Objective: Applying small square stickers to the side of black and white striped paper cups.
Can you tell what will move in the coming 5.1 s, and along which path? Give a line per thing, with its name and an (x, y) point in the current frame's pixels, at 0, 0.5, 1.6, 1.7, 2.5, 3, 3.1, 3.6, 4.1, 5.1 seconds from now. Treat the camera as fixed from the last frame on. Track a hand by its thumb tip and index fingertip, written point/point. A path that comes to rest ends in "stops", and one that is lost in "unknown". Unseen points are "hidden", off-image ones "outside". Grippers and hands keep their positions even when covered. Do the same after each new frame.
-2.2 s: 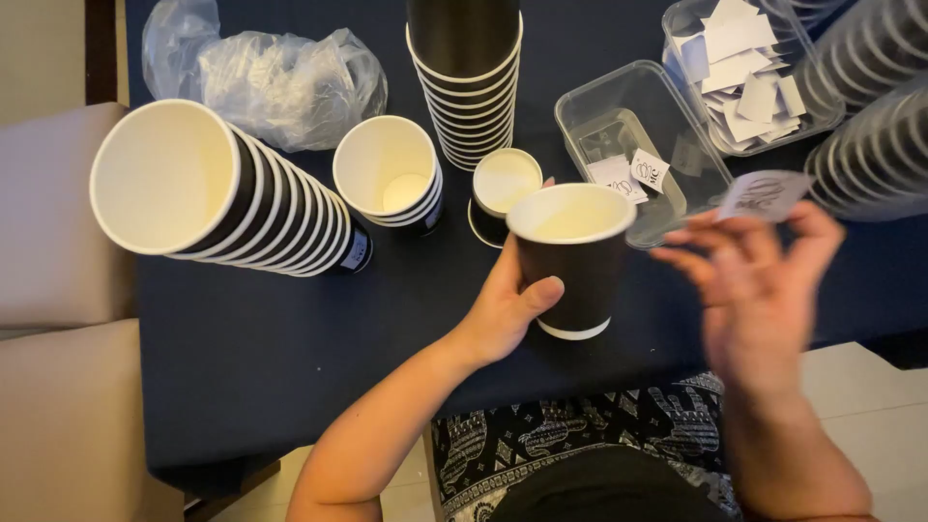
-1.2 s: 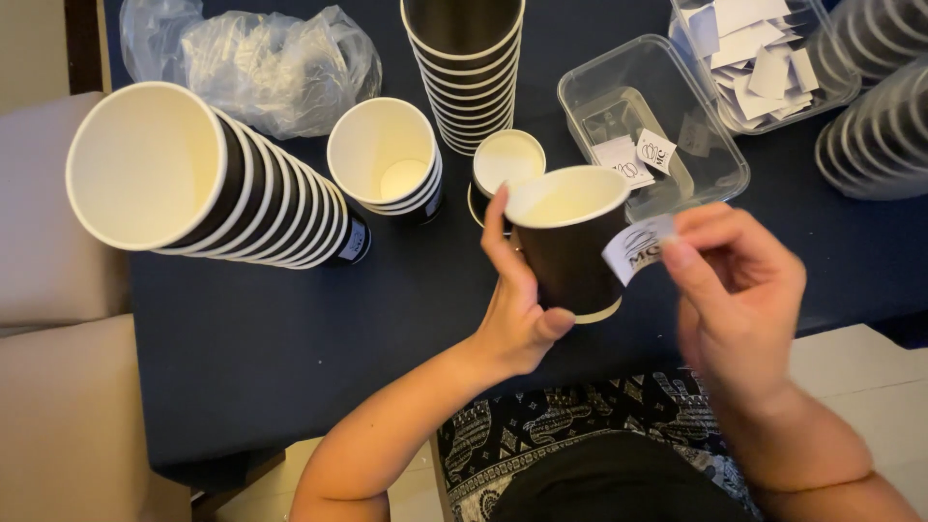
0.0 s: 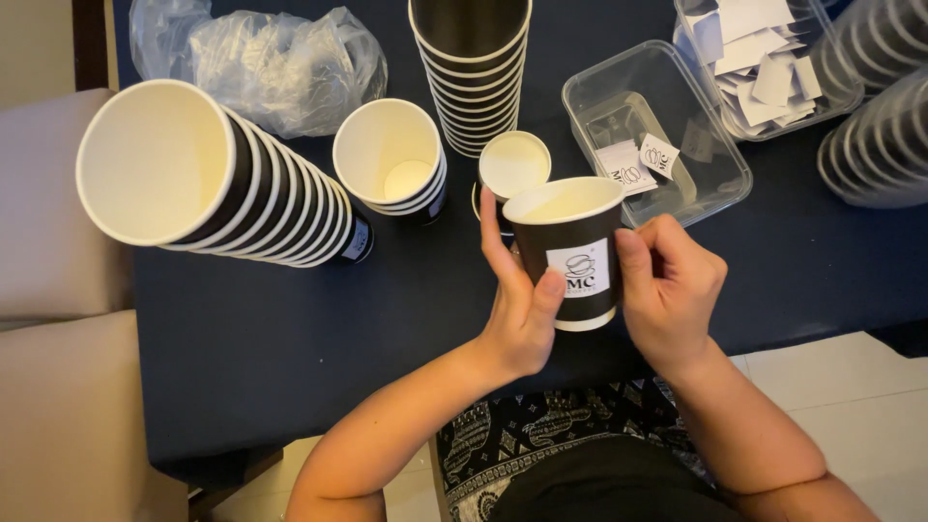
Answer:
black paper cup with white rim: (568, 251) (577, 246) (566, 234) (489, 253) (385, 145) stops
white square logo sticker: (658, 155) (658, 155) (658, 155) (658, 155) (668, 116) (571, 216) (560, 225) (544, 230) stops
left hand: (557, 278)/(484, 198) (558, 267)/(492, 190) (566, 299)/(472, 197) (440, 298)/(425, 207) (474, 196)/(370, 231) (560, 231)/(570, 205) (562, 232)/(567, 209) (567, 232)/(562, 209) (570, 229)/(556, 204) (575, 234)/(563, 206)
right hand: (622, 228)/(634, 270) (573, 267)/(636, 282) (645, 235)/(619, 276) (687, 165)/(660, 206) (639, 150)/(670, 96) (572, 243)/(565, 185) (582, 223)/(580, 206) (587, 241)/(581, 231) stops

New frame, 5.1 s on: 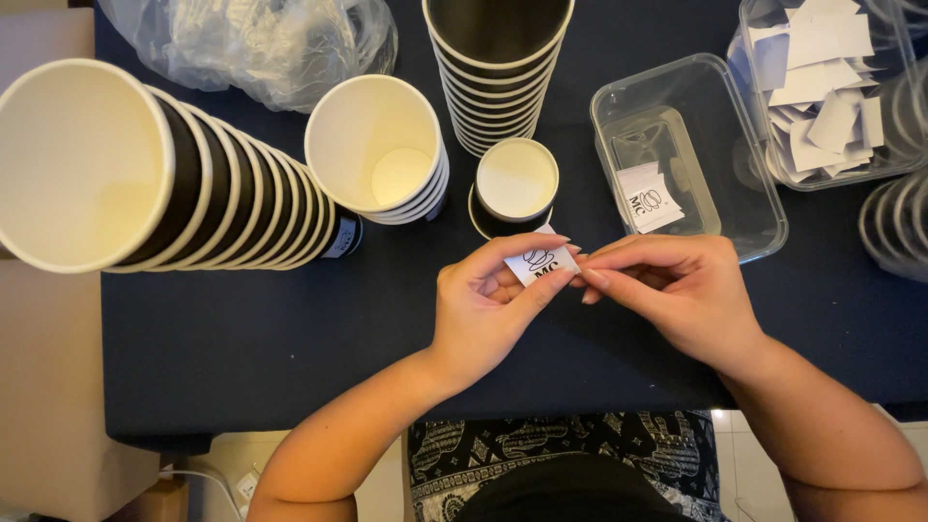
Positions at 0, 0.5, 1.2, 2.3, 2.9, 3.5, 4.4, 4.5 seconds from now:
black paper cup with white rim: (515, 190) (515, 190) (515, 190) (515, 190) (535, 219) (576, 241) (585, 211) (575, 229)
white square logo sticker: (541, 260) (542, 260) (592, 281) (584, 284) (780, 111) (701, 67) (737, 94) (709, 98)
left hand: (576, 275)/(567, 240) (573, 273)/(568, 239) (602, 318)/(580, 301) (566, 304)/(555, 300) (559, 250)/(546, 201) (584, 282)/(564, 246) (550, 261)/(523, 188) (548, 265)/(518, 187)
right hand: (589, 278)/(582, 273) (589, 277)/(582, 276) (578, 308)/(581, 309) (609, 285)/(611, 290) (767, 170)/(834, 117) (608, 294)/(703, 130) (588, 255)/(717, 156) (612, 245)/(702, 158)

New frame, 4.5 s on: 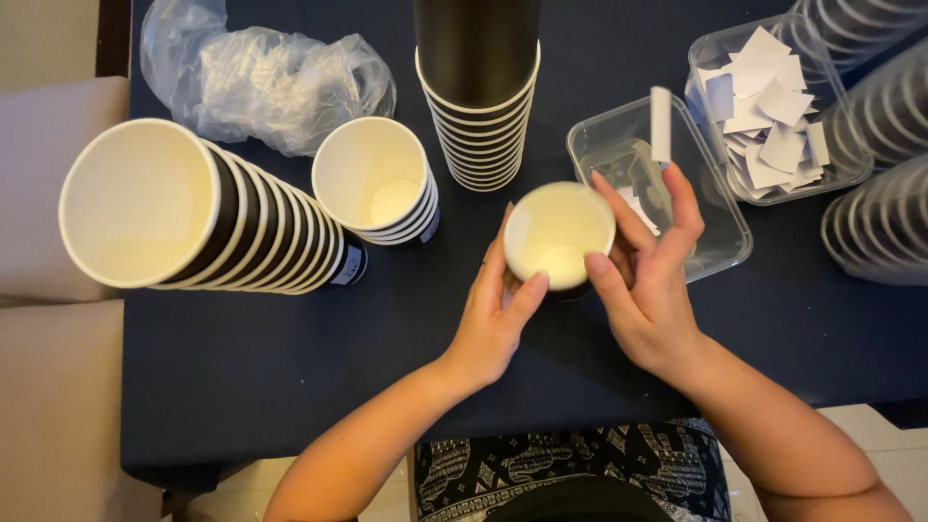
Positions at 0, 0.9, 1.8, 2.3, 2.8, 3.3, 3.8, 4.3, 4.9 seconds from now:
black paper cup with white rim: (560, 241) (556, 258) (548, 268) (549, 270) (555, 278) (559, 287) (558, 275) stops
white square logo sticker: (661, 125) (640, 130) (573, 291) (573, 293) (570, 296) (566, 296) (571, 300) (564, 289) (555, 276)
left hand: (540, 278)/(510, 211) (572, 315)/(537, 235) (530, 270)/(515, 208) (560, 313)/(512, 209) (548, 297)/(518, 219) (530, 291)/(522, 226) (540, 312)/(502, 228) (524, 284)/(504, 215) (506, 267)/(517, 220)
right hand: (595, 256)/(665, 176) (585, 267)/(662, 176) (587, 281)/(606, 279) (586, 283)/(602, 277) (571, 269)/(624, 263) (583, 266)/(639, 273) (560, 323)/(629, 267) (547, 286)/(629, 270) (549, 292)/(626, 295)

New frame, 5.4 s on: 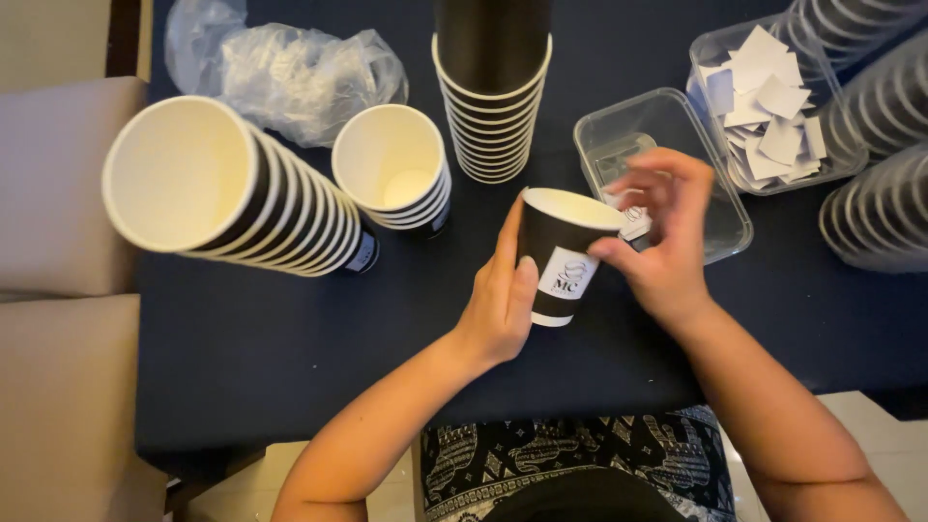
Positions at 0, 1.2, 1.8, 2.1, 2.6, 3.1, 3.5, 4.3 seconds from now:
black paper cup with white rim: (566, 255) (383, 149) stops
white square logo sticker: (634, 220) (634, 220) (654, 181) (576, 261) (528, 231) stops
left hand: (522, 264)/(519, 200) (489, 224)/(550, 227) (549, 246)/(559, 228) (563, 265)/(546, 269) (543, 244)/(525, 214) (546, 248)/(522, 217) stops
right hand: (584, 252)/(650, 166) (640, 233)/(642, 186) (668, 182)/(651, 175) (581, 246)/(589, 216) (562, 256)/(558, 242) (563, 252)/(559, 247) stops

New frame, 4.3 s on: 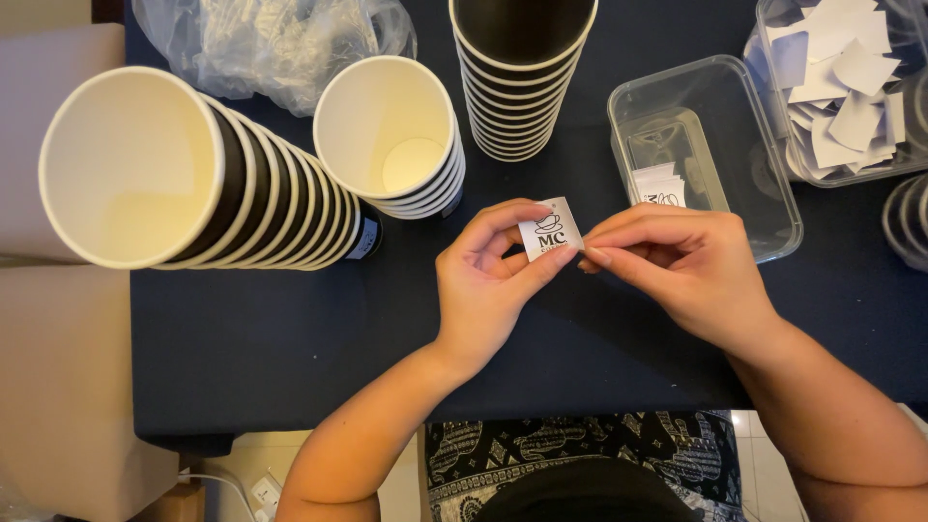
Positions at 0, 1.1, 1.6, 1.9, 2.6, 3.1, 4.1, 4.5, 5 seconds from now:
black paper cup with white rim: (522, 25) (522, 25) (522, 25) (522, 25) (522, 25) (522, 25) (522, 25) (522, 25) outside
white square logo sticker: (550, 229) (550, 231) (552, 230) (550, 230) (553, 230) (571, 233) (592, 235) (638, 264) (693, 299)
left hand: (566, 258)/(543, 216) (567, 259)/(543, 217) (569, 259)/(545, 217) (566, 260)/(545, 217) (568, 261)/(547, 218) (575, 249)/(573, 243) (580, 275)/(566, 255) (554, 222)/(505, 166) (534, 193)/(464, 134)
right hand: (595, 255)/(588, 256) (594, 254)/(587, 257) (597, 256)/(588, 257) (596, 255)/(589, 258) (595, 258)/(590, 258) (594, 258)/(597, 257) (624, 245)/(620, 231) outside (544, 23)/outside

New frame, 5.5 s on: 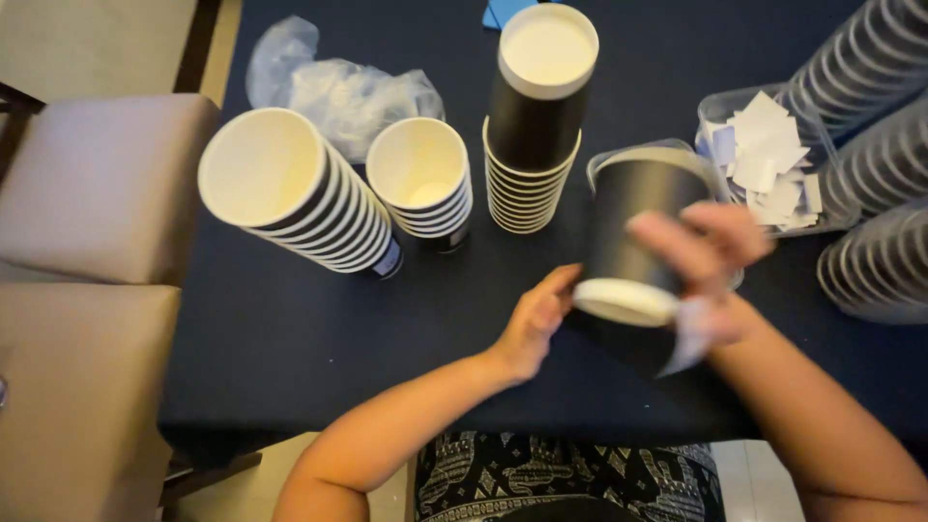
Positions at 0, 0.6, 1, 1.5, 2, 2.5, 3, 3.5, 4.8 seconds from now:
black paper cup with white rim: (644, 239) (558, 270) (573, 283) (579, 284) (581, 288) (583, 292) (577, 289) (579, 288) (422, 245)
white square logo sticker: (689, 338) (675, 277) (608, 284) (595, 290) (595, 298) (588, 292) (580, 290) (588, 289) hidden
left hand: (548, 301)/(582, 261) (532, 272)/(554, 245) (535, 270)/(564, 250) (553, 278)/(557, 243) (580, 308)/(561, 249) (564, 296)/(565, 257) (541, 280)/(558, 253) (542, 279)/(550, 247) (444, 262)/(522, 288)
right hand: (708, 326)/(682, 233) (615, 333)/(678, 271) (628, 268)/(625, 272) (605, 277)/(619, 284) (591, 288)/(626, 297) (591, 300)/(656, 298) (587, 288)/(640, 315) (574, 295)/(619, 321) (707, 210)/(713, 249)

